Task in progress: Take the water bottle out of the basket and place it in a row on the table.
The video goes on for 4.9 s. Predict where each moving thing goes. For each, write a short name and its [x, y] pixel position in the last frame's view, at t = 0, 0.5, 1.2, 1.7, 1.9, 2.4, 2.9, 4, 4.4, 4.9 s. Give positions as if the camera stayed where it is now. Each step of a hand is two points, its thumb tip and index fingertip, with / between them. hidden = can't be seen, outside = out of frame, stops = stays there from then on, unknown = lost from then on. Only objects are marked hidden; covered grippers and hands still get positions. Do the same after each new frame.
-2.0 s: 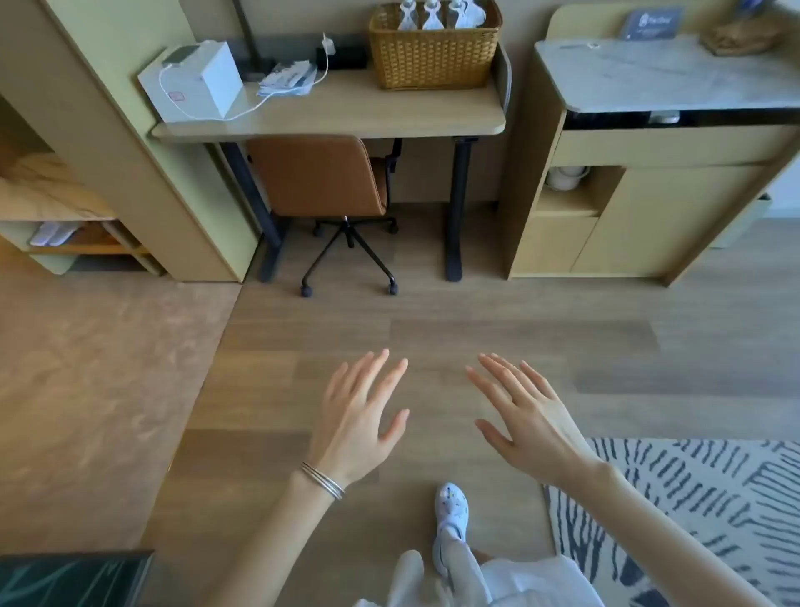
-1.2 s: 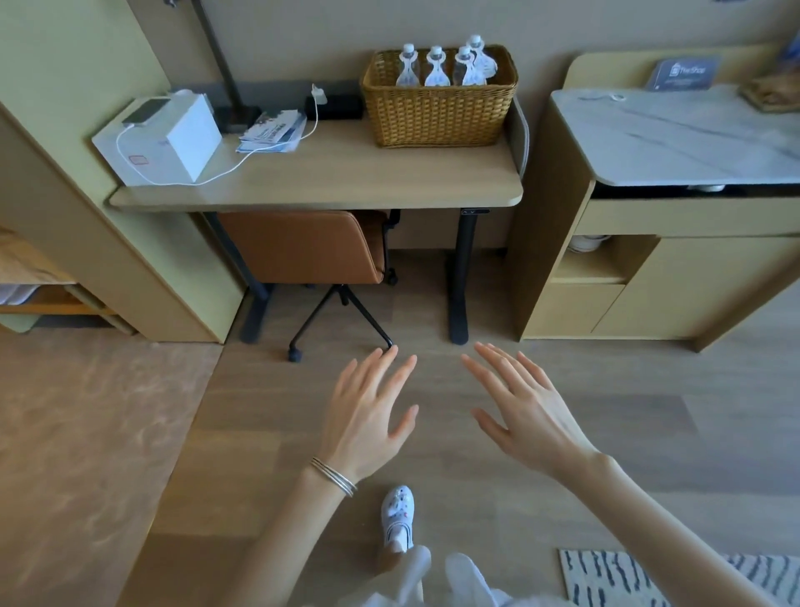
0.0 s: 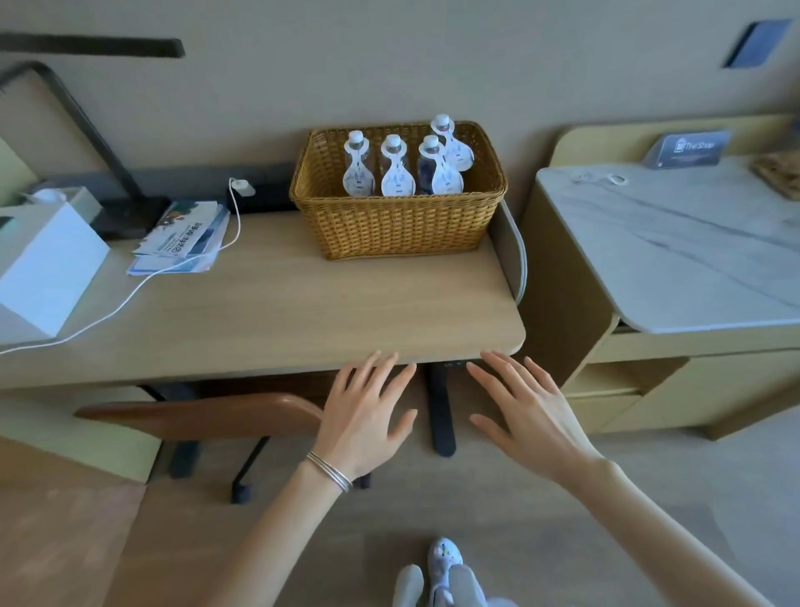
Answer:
clear water bottle with blue label: [430, 168] [430, 168] [430, 168] [430, 168] [430, 168] [428, 171] [435, 154] [411, 226] [400, 239] [399, 234]
white paper bottle tag: [445, 178] [445, 178] [445, 178] [445, 178] [445, 178] [436, 179] [443, 162] [421, 235] [406, 249] [413, 245]
left hand: [409, 409]/[406, 371] [407, 303]/[401, 280] [399, 207]/[399, 193] [406, 208]/[408, 191] [401, 207]/[407, 191] [401, 205]/[407, 192] [403, 203]/[408, 192] [372, 223]/[374, 202] [371, 224]/[374, 200] [369, 212]/[372, 196]
right hand: [474, 415]/[475, 367] [460, 310]/[459, 274] [438, 200]/[443, 172] [438, 179]/[446, 150] [435, 170]/[445, 141] [423, 175]/[431, 151] [430, 157]/[443, 135] [405, 236]/[415, 203] [392, 249]/[404, 219] [393, 229]/[407, 181]

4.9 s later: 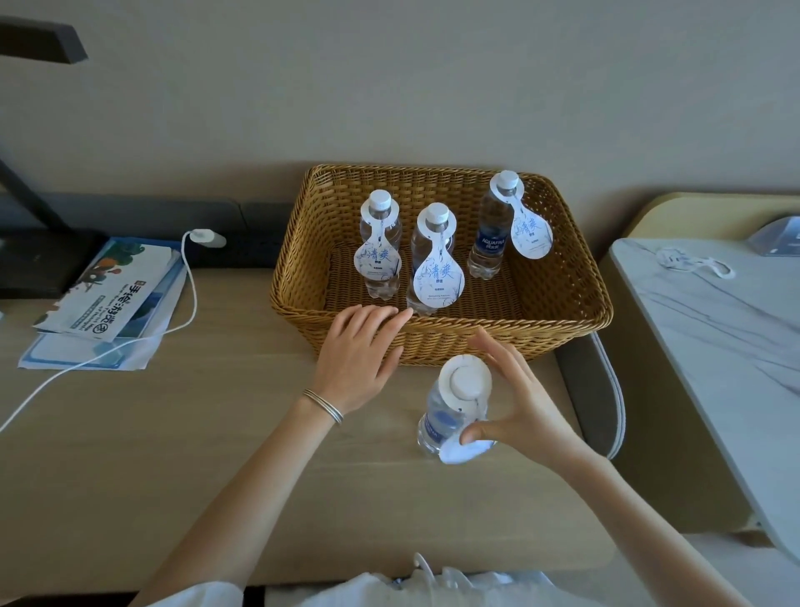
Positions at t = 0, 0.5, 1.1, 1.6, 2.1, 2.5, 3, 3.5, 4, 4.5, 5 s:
clear water bottle with blue label: [431, 257] [431, 257] [429, 256] [428, 260] [445, 211] [410, 303] [363, 409] [358, 406] [359, 410] stops
white paper bottle tag: [439, 273] [439, 273] [426, 268] [425, 273] [437, 234] [405, 339] [355, 436] [346, 433] [347, 445] stops
left hand: [398, 341]/[404, 309] [397, 332]/[398, 307] [389, 318]/[387, 303] [387, 319]/[388, 303] [342, 329]/[349, 305] [326, 342]/[335, 309] [318, 350]/[332, 312] [319, 348]/[332, 309] [322, 350]/[331, 310] [321, 346]/[334, 312] [337, 327]/[342, 309]
right hand: [452, 435]/[473, 322] [456, 315]/[482, 240] [418, 251]/[445, 202] [416, 263]/[432, 216] [428, 220]/[458, 147] [388, 321]/[404, 232] [336, 430]/[356, 372] [333, 430]/[353, 371] [330, 431]/[364, 356] [360, 440]/[400, 347] [404, 281]/[422, 215]

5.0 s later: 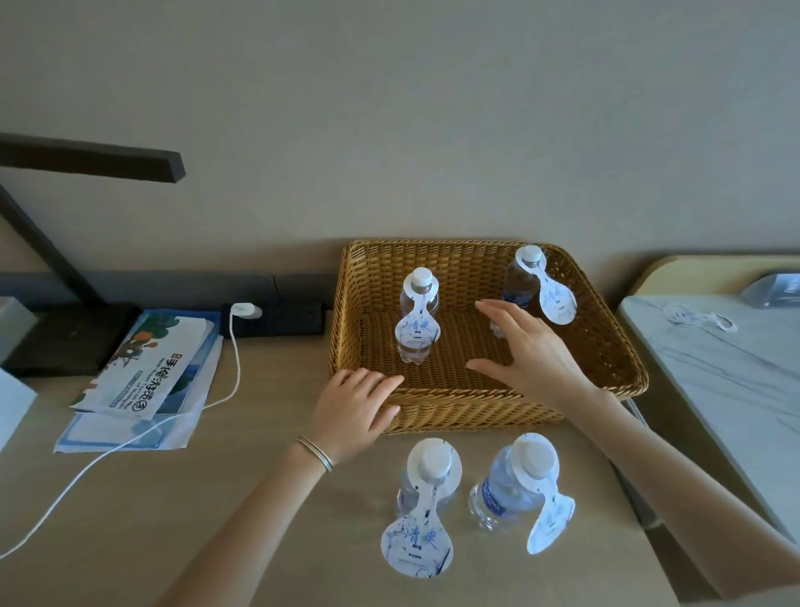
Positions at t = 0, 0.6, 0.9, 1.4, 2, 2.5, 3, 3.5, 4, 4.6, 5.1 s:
clear water bottle with blue label: [418, 314] [417, 313] [416, 314] [497, 286] [727, 458] [656, 575] [612, 539] [588, 484] [594, 487] stops
left hand: [396, 403]/[395, 383] [398, 396]/[398, 380] [399, 397]/[399, 382] [411, 383]/[414, 373] [557, 441]/[563, 406] outside/[545, 603] outside/[510, 600] outside/[509, 600] outside [498, 478]/[490, 434] [448, 377]/[443, 366]
right hand: [466, 360]/[477, 299] [410, 321]/[423, 271] [405, 320]/[418, 283] [479, 300]/[509, 244] [705, 491]/[774, 396] outside/[683, 539] [613, 575]/[632, 504] [584, 519]/[604, 442] [639, 560]/[668, 465] [636, 395]/[642, 321] [547, 313]/[566, 268]

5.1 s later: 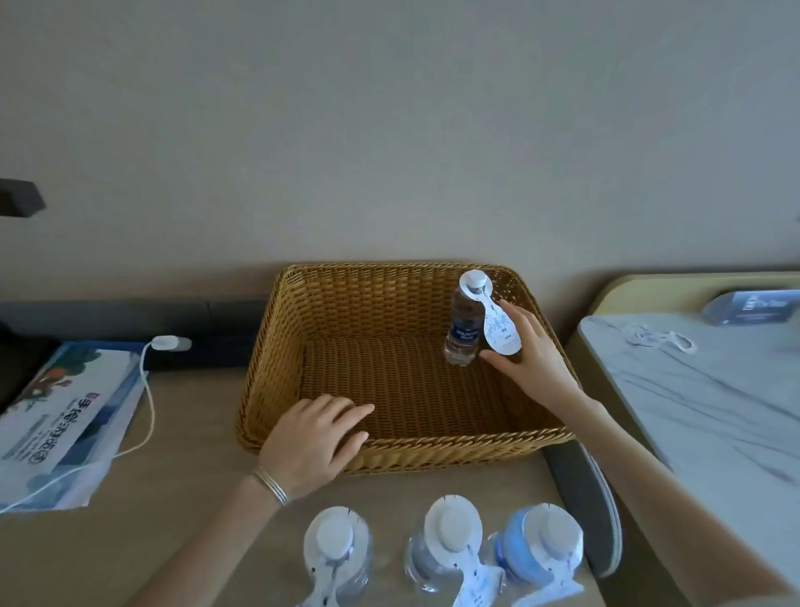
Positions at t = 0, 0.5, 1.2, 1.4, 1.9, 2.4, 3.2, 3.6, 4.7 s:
clear water bottle with blue label: [466, 319] [463, 316] [458, 314] [452, 306] [427, 328] outside outside [208, 599] [209, 604]
white paper bottle tag: [498, 323] [485, 301] [478, 288] [472, 272] [448, 262] [234, 574] [221, 590] [242, 559] outside
left hand: [367, 426]/[370, 409] [376, 441]/[370, 420] [377, 442]/[367, 420] [372, 443]/[360, 424] [287, 491]/[288, 459] outside outside outside outside
right hand: [482, 348]/[502, 298] [453, 316]/[485, 278] [444, 311]/[473, 270] [440, 304]/[467, 260] [407, 334]/[447, 237] outside/[225, 465] outside/[198, 564] outside/[225, 535] outside/[278, 572]

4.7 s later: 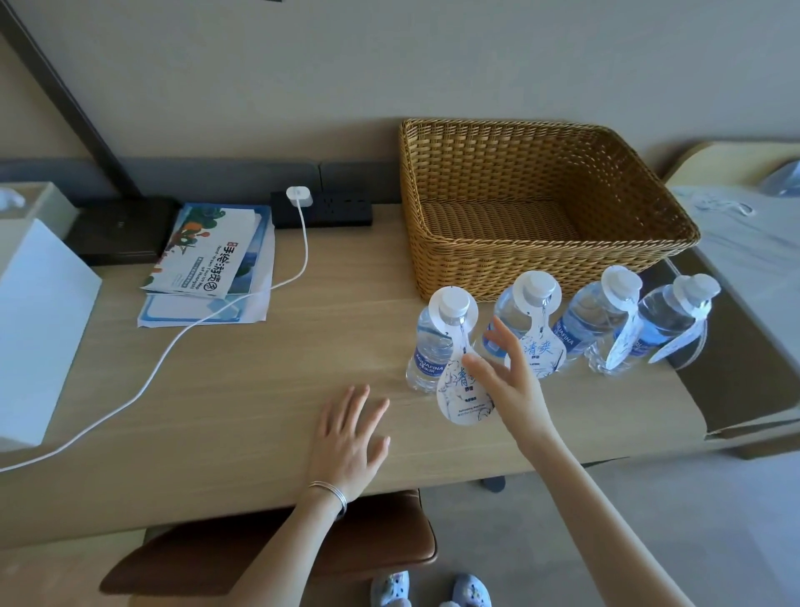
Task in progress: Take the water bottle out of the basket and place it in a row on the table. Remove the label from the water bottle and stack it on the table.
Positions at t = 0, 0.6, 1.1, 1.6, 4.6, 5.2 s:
clear water bottle with blue label: [438, 339] [439, 322] stops
white paper bottle tag: [462, 379] [437, 346] [450, 360] [450, 360] [454, 444] [455, 444]
left hand: [383, 441]/[382, 407] [381, 441]/[382, 407] [376, 437]/[382, 407] [427, 386]/[424, 370] [436, 461]/[447, 436] [433, 461]/[451, 445]
right hand: [465, 354]/[490, 315] [436, 335]/[455, 294] [544, 314]/[550, 275] [532, 324]/[539, 278] [569, 347]/[569, 339] [571, 337]/[569, 330]

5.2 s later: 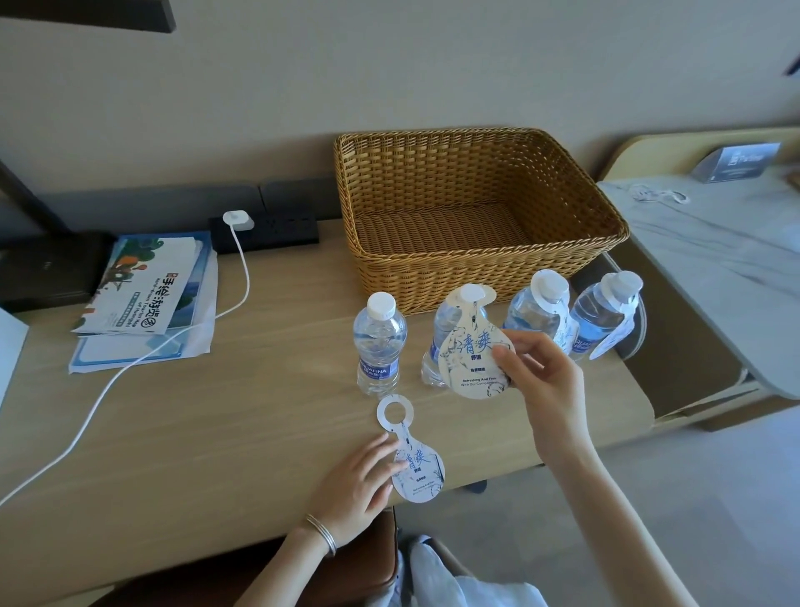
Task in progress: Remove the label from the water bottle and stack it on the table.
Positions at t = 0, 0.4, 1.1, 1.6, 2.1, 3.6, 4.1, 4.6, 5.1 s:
white paper bottle tag: [412, 459] [413, 459] [410, 459] [397, 440] [406, 454] [435, 452] stops
white paper bottle tag: [475, 350] [472, 326] [444, 456] [421, 454] [425, 460] [442, 454] stops
white paper bottle tag: [566, 325] [566, 325] [566, 325] [566, 325] [566, 325] [566, 325] [569, 341] [581, 325] [490, 431]
left hand: [389, 481]/[406, 462] [388, 481]/[405, 464] [390, 484]/[405, 465] [401, 496]/[405, 458] [402, 489]/[402, 466] [428, 468]/[437, 451] stops
right hand: [497, 348]/[495, 342] [495, 334]/[492, 324] [458, 456]/[457, 445] [437, 454]/[445, 449] [441, 460]/[449, 451] [565, 352]/[565, 347] [590, 366]/[591, 367] [604, 354]/[617, 352] [522, 462]/[534, 459]

